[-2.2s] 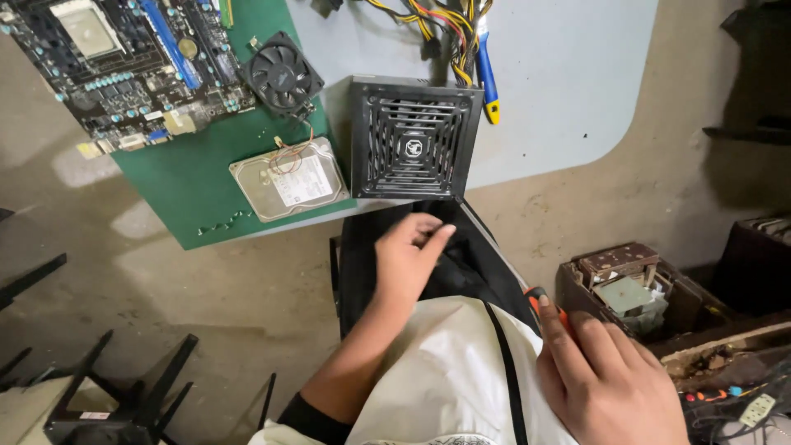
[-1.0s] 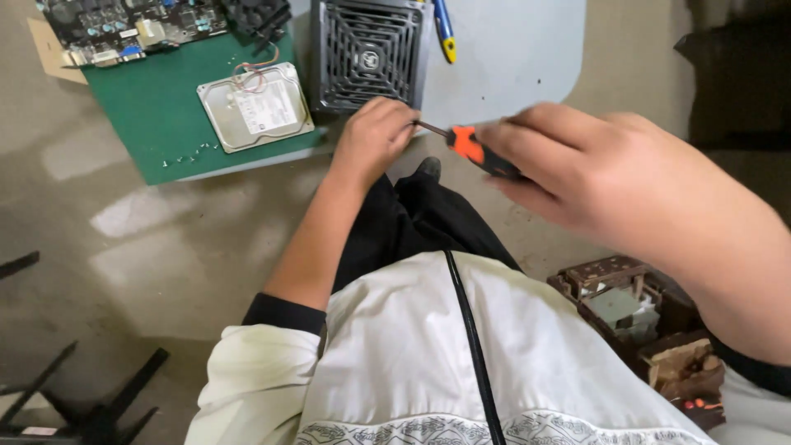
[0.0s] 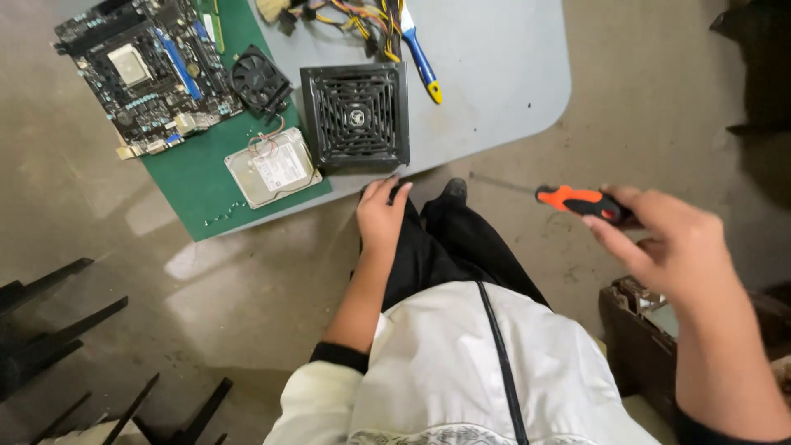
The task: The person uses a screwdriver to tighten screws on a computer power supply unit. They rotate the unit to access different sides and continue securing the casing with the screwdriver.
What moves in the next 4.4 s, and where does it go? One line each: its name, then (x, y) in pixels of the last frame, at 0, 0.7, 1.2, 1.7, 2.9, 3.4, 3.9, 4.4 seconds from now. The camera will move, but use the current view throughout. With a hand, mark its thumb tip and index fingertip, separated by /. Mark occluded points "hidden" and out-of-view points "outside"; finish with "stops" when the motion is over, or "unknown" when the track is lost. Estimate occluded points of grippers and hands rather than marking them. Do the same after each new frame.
orange and black screwdriver: (556, 197) (621, 195) (672, 169) (758, 127) (554, 151) (559, 152) (570, 162) (605, 176)
left hand: (408, 186)/(396, 175) (417, 183)/(411, 179) (298, 271)/(293, 266) (352, 197)/(344, 190) (372, 167)/(370, 157) (369, 176)/(362, 155) (391, 160)/(393, 137) (379, 168)/(402, 139)
right hand: (596, 224)/(608, 198) (667, 217)/(680, 194) unknown

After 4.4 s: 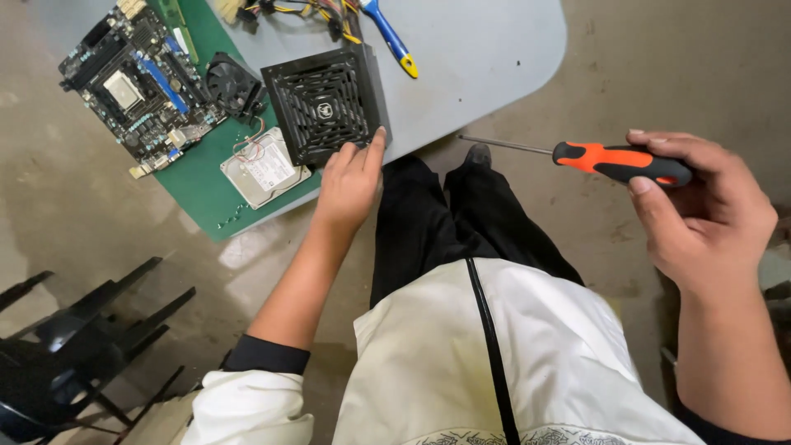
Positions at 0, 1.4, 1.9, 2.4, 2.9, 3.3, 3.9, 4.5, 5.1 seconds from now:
orange and black screwdriver: (577, 156) (569, 146) (555, 155) (548, 162) (548, 164) (510, 170) (334, 172) (325, 182) (328, 185)
left hand: (362, 162)/(378, 131) (378, 151)/(371, 139) (379, 150)/(373, 141) (380, 148)/(374, 140) (378, 149)/(373, 142) (367, 171)/(353, 153) (386, 153)/(379, 145) (388, 150)/(381, 152) (390, 150)/(383, 152)
right hand: (641, 175)/(663, 154) (627, 167)/(648, 139) (611, 176)/(629, 149) (606, 183)/(621, 157) (609, 185)/(626, 161) (572, 194)/(585, 165) (349, 179)/(330, 136) (337, 186)/(309, 154) (340, 188)/(313, 157)

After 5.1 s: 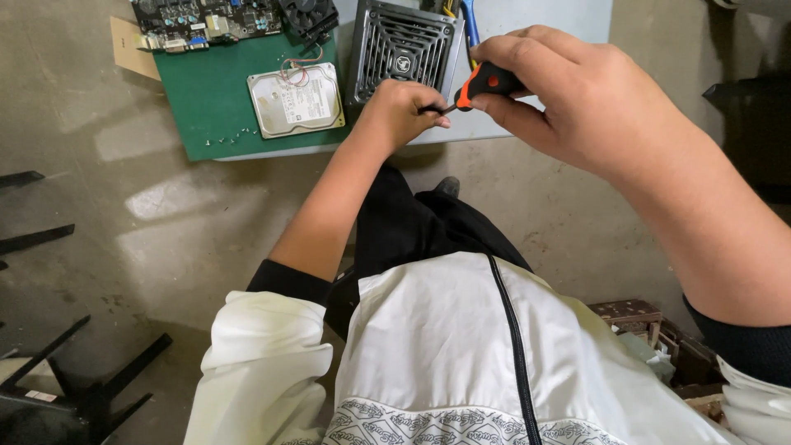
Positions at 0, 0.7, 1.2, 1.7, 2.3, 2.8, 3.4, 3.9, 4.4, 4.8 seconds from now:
orange and black screwdriver: (476, 90) (474, 91) (479, 89) (507, 94) (557, 136) (593, 180) (621, 175) (607, 193) (591, 190) (567, 189)
small screw: hidden hidden hidden hidden hidden (451, 140) (474, 136) (462, 165) (460, 147) (451, 143)
left hand: (449, 119)/(443, 119) (450, 119)/(443, 119) (429, 138)/(432, 110) (443, 124)/(437, 115) (438, 124)/(435, 120) (445, 144)/(435, 114) (469, 142)/(464, 101) (458, 172)/(446, 147) (456, 150)/(458, 143) (448, 146)/(454, 143)
right hand: (483, 98)/(485, 53) (490, 93)/(492, 51) (497, 87)/(503, 51) (532, 93)/(541, 49) (582, 153)/(583, 131) (625, 196)/(636, 174) (657, 194)/(668, 171) (645, 208)/(649, 188) (620, 208)/(631, 188) (597, 212)/(598, 184)

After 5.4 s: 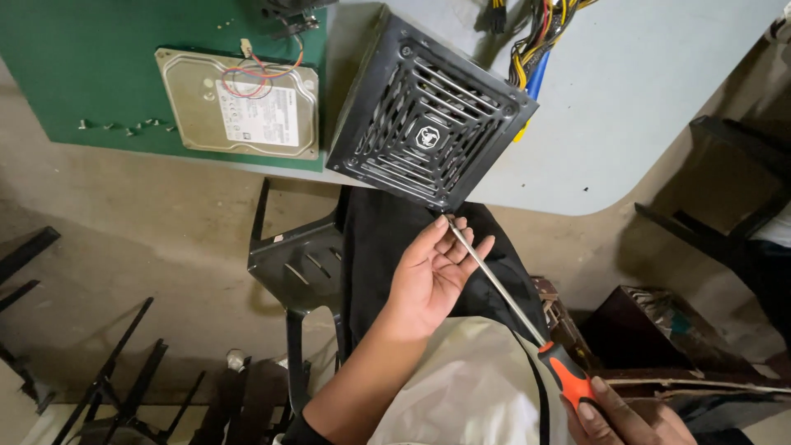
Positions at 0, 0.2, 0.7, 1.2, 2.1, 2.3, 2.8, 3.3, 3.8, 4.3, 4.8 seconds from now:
orange and black screwdriver: (550, 352) (548, 352) (542, 353) (529, 353) (516, 349) (516, 349) (519, 358) (529, 416) (540, 387) (550, 397) (543, 402)
left hand: (445, 222)/(452, 226) (444, 220)/(448, 227) (442, 218)/(448, 223) (442, 215)/(451, 221) (440, 214)/(449, 216) (438, 215)/(451, 217) (454, 218)/(461, 220) (431, 216)/(450, 221) (478, 246)/(481, 243) (480, 250)/(496, 225) (478, 233)/(483, 232)
right hand: (570, 404)/(593, 399) (573, 410)/(589, 401) (581, 427)/(573, 408) (565, 424)/(549, 409) (515, 420)/(536, 406) (514, 415)/(538, 404) (522, 405)/(542, 395) outside (558, 419)/(613, 399) (568, 425)/(622, 392) (633, 433)/(590, 413)

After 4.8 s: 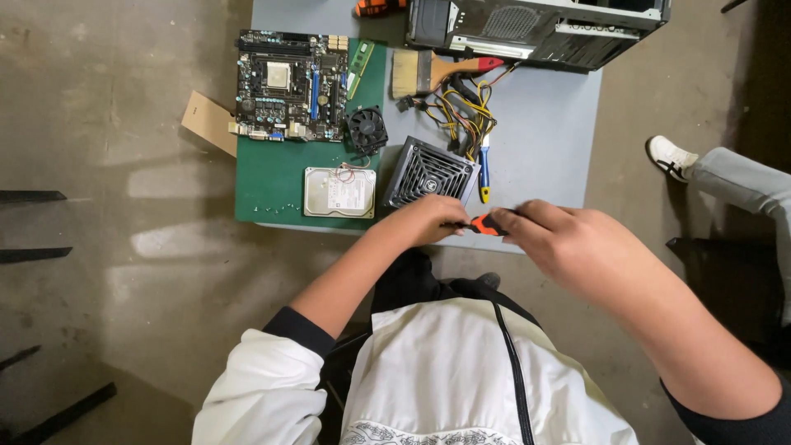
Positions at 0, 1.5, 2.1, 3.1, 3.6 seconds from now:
right hand: (535, 236)/(502, 214) (561, 244)/(487, 227) (514, 240)/(506, 211) (505, 251)/(507, 213) (514, 248)/(508, 216)

